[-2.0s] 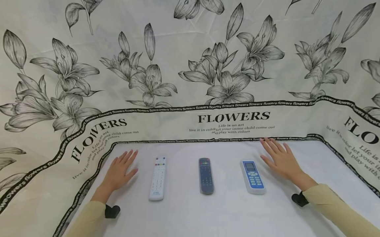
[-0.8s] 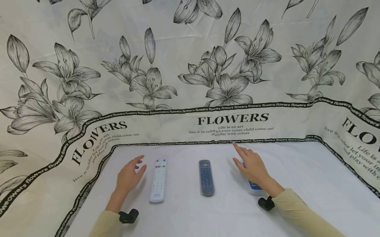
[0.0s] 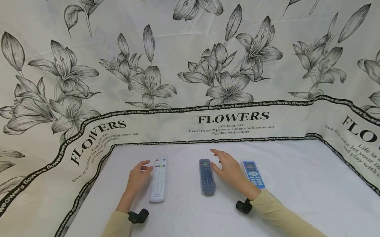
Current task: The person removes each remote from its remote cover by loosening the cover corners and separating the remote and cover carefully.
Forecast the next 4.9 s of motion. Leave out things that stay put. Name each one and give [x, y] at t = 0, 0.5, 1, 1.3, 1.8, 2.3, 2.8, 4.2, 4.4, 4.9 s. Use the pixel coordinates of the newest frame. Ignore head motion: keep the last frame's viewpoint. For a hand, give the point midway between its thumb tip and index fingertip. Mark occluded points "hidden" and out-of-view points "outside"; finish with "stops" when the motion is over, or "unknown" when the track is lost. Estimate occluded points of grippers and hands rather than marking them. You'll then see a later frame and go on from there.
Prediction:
white remote in translucent silicone cover: [159, 180] [159, 180] [159, 180] [159, 180] [160, 180] [161, 179] [160, 178] [161, 174] [162, 172] [162, 169]
left hand: [157, 163] [158, 165] [160, 168] [160, 168] [161, 170] [162, 170] [162, 168] [164, 171] [163, 170] [164, 167]
right hand: [216, 156] [202, 159] [188, 162] [182, 164] [173, 167] [173, 169] [172, 171] [173, 172] [173, 172] [173, 167]

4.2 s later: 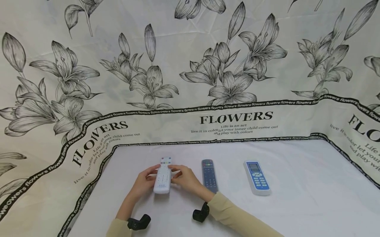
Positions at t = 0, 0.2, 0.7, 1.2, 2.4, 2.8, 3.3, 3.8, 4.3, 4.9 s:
white remote in translucent silicone cover: [163, 175] [164, 173] [164, 171] [165, 166] [165, 164] [164, 167] [164, 169] [164, 169] [164, 171] [165, 179]
left hand: [166, 172] [165, 171] [166, 168] [167, 164] [166, 158] [167, 159] [165, 162] [165, 165] [166, 166] [167, 173]
right hand: [175, 173] [175, 173] [175, 168] [175, 164] [176, 156] [176, 159] [175, 161] [174, 162] [175, 165] [176, 172]

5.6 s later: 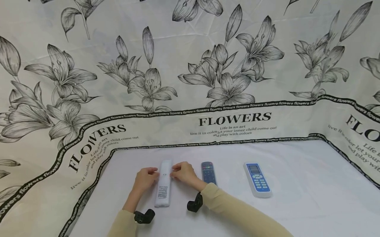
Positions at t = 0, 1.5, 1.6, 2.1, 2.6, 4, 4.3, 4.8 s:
left hand: [163, 171] [168, 161] [168, 161] [165, 159] [165, 159] [164, 157] [164, 155] [162, 154]
right hand: [178, 171] [176, 162] [175, 161] [175, 160] [174, 159] [176, 156] [176, 154] [174, 152]

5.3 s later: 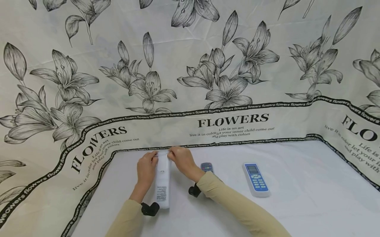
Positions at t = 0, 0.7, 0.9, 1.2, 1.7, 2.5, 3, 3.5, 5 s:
left hand: [163, 153] [161, 152] [160, 153] [158, 152] [160, 151] [160, 150] [159, 149] [159, 149] [154, 155]
right hand: [176, 151] [174, 149] [173, 150] [168, 152] [168, 152] [170, 149] [170, 148] [170, 147] [170, 156]

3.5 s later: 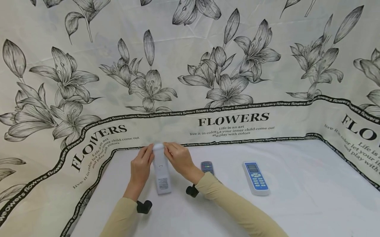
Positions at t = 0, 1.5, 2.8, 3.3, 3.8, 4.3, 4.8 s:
left hand: [160, 148] [155, 154] stops
right hand: [171, 145] [171, 155] stops

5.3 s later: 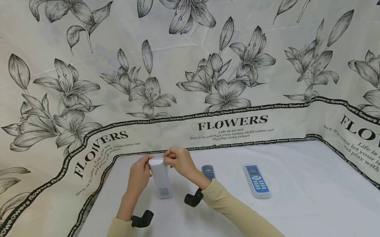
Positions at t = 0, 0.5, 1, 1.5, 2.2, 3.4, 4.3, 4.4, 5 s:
left hand: [158, 159] [158, 158] [158, 159] [158, 159] [158, 166] [157, 168] [162, 172] stops
right hand: [170, 158] [170, 158] [170, 158] [170, 158] [171, 162] [172, 163] [174, 171] stops

